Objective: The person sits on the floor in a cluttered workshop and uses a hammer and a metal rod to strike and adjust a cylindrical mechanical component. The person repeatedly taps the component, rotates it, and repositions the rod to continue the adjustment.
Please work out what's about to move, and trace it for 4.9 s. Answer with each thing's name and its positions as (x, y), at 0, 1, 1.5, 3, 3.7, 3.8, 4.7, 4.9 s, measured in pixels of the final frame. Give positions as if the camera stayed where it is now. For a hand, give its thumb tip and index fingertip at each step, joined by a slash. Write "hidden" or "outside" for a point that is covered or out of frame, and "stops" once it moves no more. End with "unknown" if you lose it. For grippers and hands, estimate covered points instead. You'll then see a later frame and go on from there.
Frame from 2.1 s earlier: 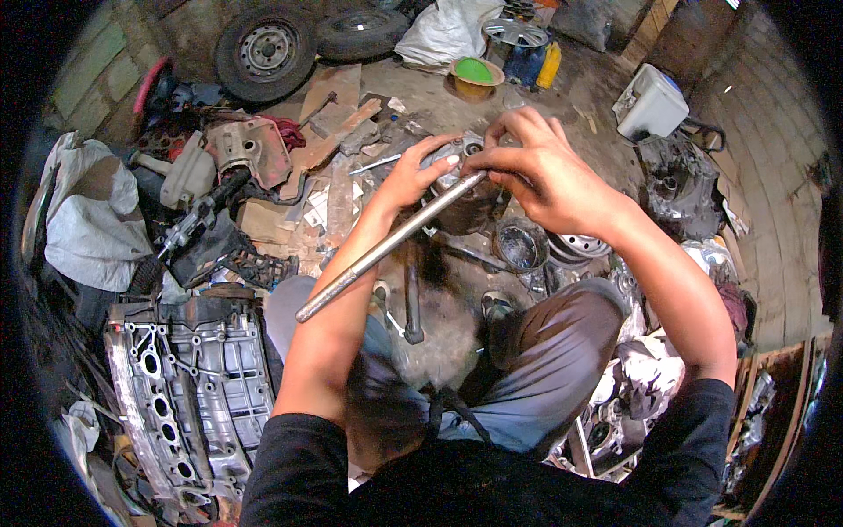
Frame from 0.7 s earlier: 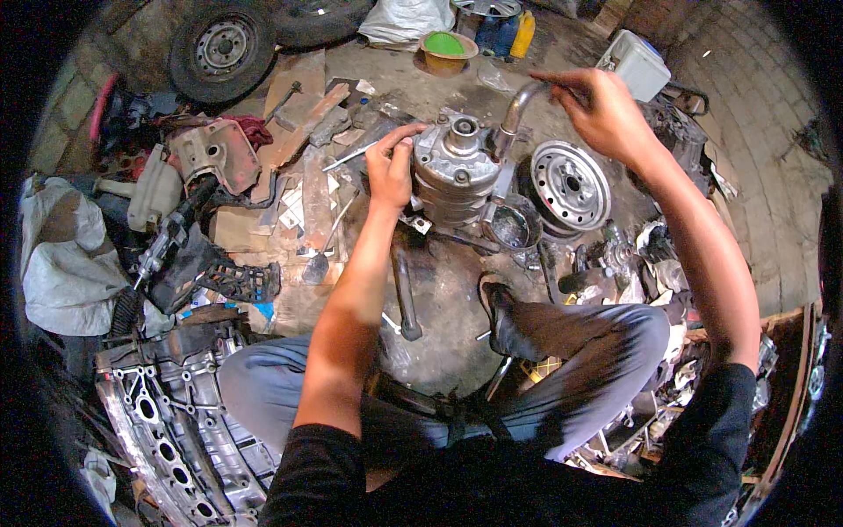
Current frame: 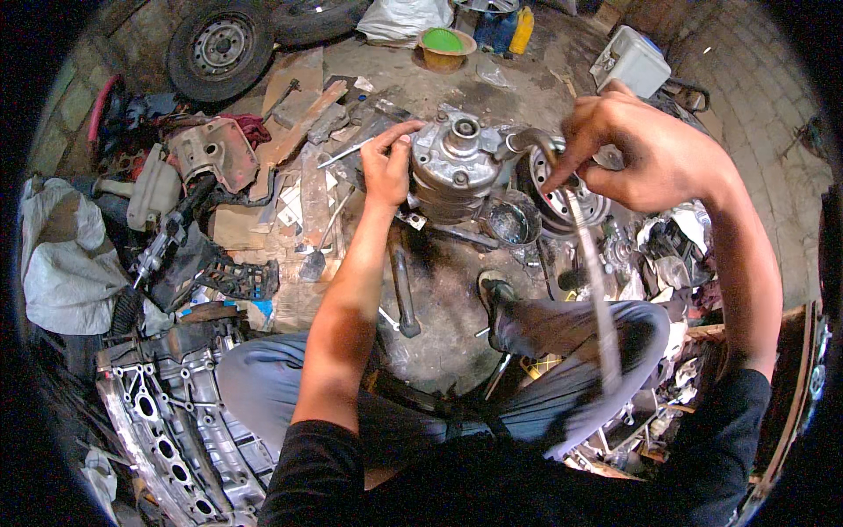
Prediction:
L-shaped metal socket wrench handle: (584, 244) (527, 143) (387, 176) hidden hidden hidden hidden (545, 61)
chrome socket: (504, 149) (507, 156) (489, 141) (495, 129) (494, 137) (483, 129) (488, 140) (488, 146)
left hand: (409, 135)/(421, 125) (414, 138)/(428, 128) (405, 134)/(417, 128) (409, 136)/(423, 125) (404, 138)/(419, 127) (400, 136)/(414, 125) (398, 136)/(412, 131) (385, 136)/(395, 131)
right hand: (593, 178)/(566, 177) (565, 150)/(571, 138) (526, 116)/(479, 113) (542, 96)/(520, 88) (534, 107)/(532, 90) (507, 106)/(508, 99) (497, 100)/(488, 75) (425, 113)/(436, 95)

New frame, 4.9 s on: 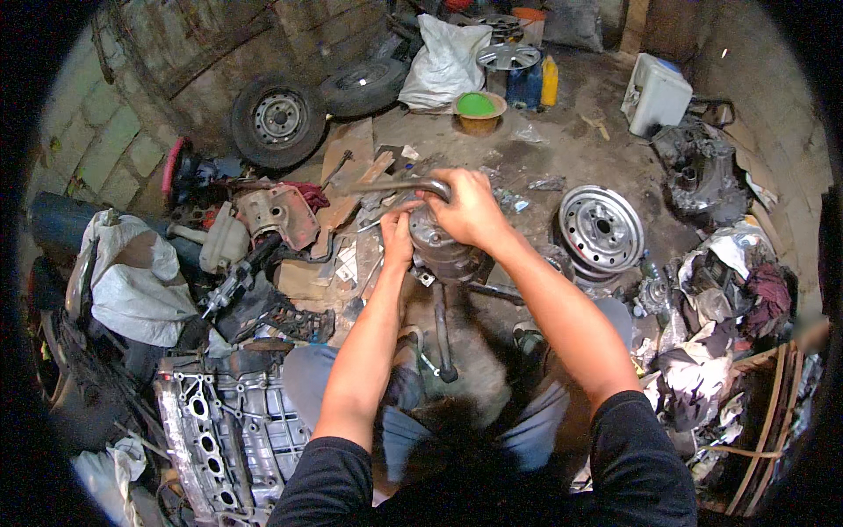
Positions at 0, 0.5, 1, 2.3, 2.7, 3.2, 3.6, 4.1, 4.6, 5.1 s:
L-shaped metal socket wrench handle: (393, 186) (405, 239) (536, 136) (534, 245) (504, 314) (507, 306) (471, 339) stops
chrome socket: (473, 213) (474, 224) (475, 234) (463, 197) (443, 178) (448, 190) (445, 178) (431, 179) stops
left hand: (408, 208)/(418, 203) (416, 195)/(429, 200) (460, 242)/(454, 205) (468, 208)/(464, 188) (459, 190)/(450, 176) (463, 197)/(452, 180) (452, 187)/(446, 178) (447, 184)/(441, 176) stops
right hand: (422, 192)/(433, 175) (421, 144)/(423, 153) (577, 126)/(560, 123) (526, 245)/(541, 247) (501, 305)/(516, 293) (521, 269)/(529, 266) (515, 217)/(516, 218) (472, 223)/(484, 215) (473, 221)/(477, 210) (482, 218)/(483, 208)

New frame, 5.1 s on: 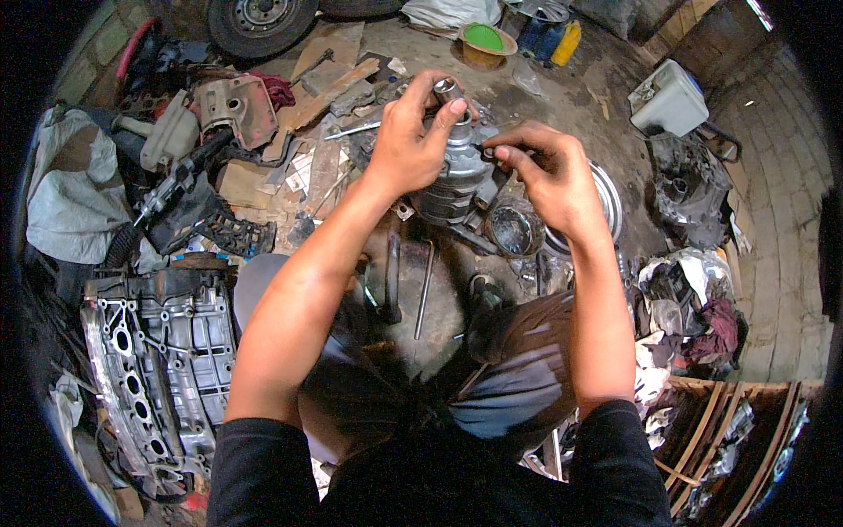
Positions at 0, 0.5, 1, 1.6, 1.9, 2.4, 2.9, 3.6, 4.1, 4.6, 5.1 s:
chrome socket: (445, 90) (443, 89) (443, 89) (440, 90) (436, 87) (436, 91) (437, 89) (437, 88) (439, 90) (442, 92) (475, 124)
small dark bolt: (489, 152) (486, 152) (486, 154) (481, 156) (473, 148) (468, 149) (475, 146) (473, 147) (477, 149) (480, 159) hidden
right hand: (495, 157)/(498, 145) (491, 160)/(496, 148) (492, 159)/(499, 152) (484, 157)/(493, 148) (484, 153)/(488, 145) (472, 154)/(499, 163) (479, 156)/(495, 162) (480, 149)/(495, 149) (493, 157)/(500, 153) (493, 194)/(500, 125) (489, 194)/(495, 118)

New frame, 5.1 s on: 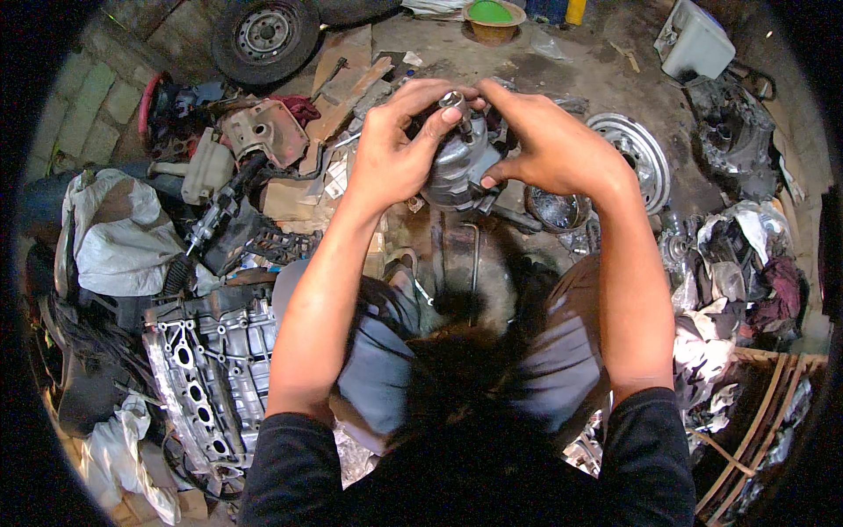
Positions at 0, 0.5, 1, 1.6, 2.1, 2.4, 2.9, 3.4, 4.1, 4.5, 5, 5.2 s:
left hand: (462, 111)/(467, 93) (462, 122)/(474, 90) (463, 124)/(464, 87) (450, 114)/(454, 89) (455, 118)/(458, 93) (463, 124)/(466, 94) (468, 121)/(475, 103) (471, 125)/(476, 102) (465, 120)/(474, 99) (466, 139)/(472, 111) (464, 134)/(474, 114) (472, 131)/(481, 107)

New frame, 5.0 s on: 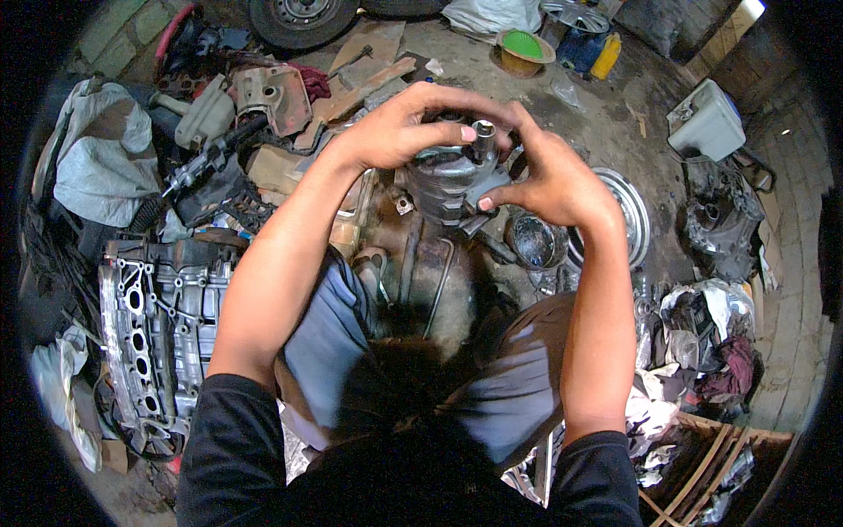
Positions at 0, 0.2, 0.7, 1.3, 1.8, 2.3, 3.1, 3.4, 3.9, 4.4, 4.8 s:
chrome socket: (482, 133) (480, 130) (484, 140) (478, 130) (467, 66) (465, 82) (458, 79) stops
left hand: (484, 151)/(496, 135) (493, 150)/(506, 130) (489, 165)/(502, 139) (483, 147)/(505, 126) (488, 84)/(482, 59) (482, 91)/(473, 78) (479, 84)/(468, 75) (479, 83)/(464, 73) (478, 88)/(469, 80) stops
right hand: (487, 196)/(504, 106) (488, 200)/(502, 112) (488, 204)/(501, 110) (488, 197)/(500, 114) (492, 195)/(503, 115) (493, 190)/(506, 118) (481, 155)/(496, 142) (485, 152)/(506, 143) (486, 154)/(490, 135) (520, 123)/(527, 120) (481, 151)/(500, 156)

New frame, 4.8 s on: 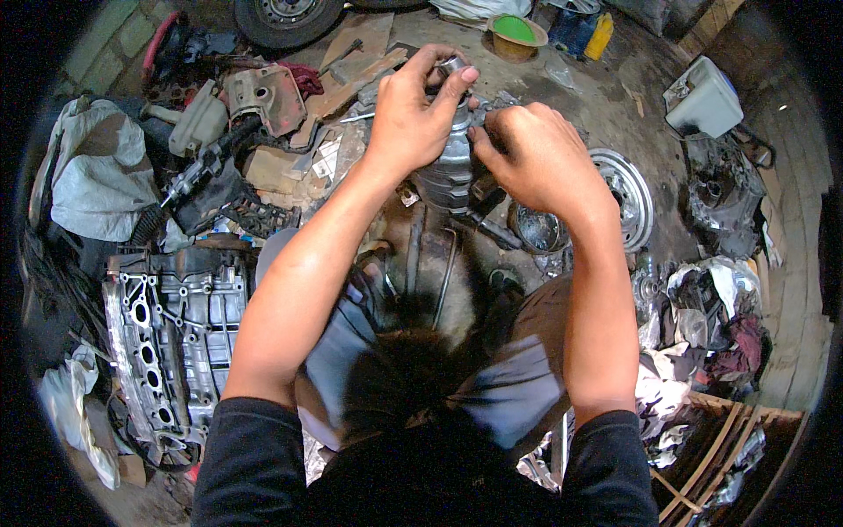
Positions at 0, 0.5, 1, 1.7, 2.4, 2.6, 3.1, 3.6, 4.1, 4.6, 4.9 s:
L-shaped metal socket wrench handle: (447, 273) (447, 273) (447, 273) (447, 273) (447, 273) (447, 273) (447, 273) (447, 273) (447, 273) (458, 271) (508, 272)
chrome socket: (452, 67) (455, 67) (468, 70) (479, 70) (470, 73) (471, 73) (470, 70) (478, 74) (448, 69) (453, 63) (435, 72)
small dark bolt: (474, 133) (481, 131) (483, 140) (502, 141) (491, 135) stops
left hand: (475, 72)/(465, 66) (478, 74)/(468, 64) (489, 71)/(473, 66) (496, 75)/(477, 65) (492, 73)/(475, 69) (491, 73)/(474, 72) (491, 71)/(476, 73) (496, 78)/(483, 73) (470, 69)/(461, 69) (470, 64)/(461, 63) (455, 70)/(449, 76)
right hand: (483, 138)/(503, 143) (489, 138)/(498, 134) (494, 141)/(520, 145) (536, 85)/(544, 90) (506, 148)/(523, 144) (513, 150)/(518, 143) (516, 119)/(530, 111) (492, 257)/(493, 260) (437, 297)/(451, 290) (446, 283)/(442, 284) (487, 277)/(482, 272)

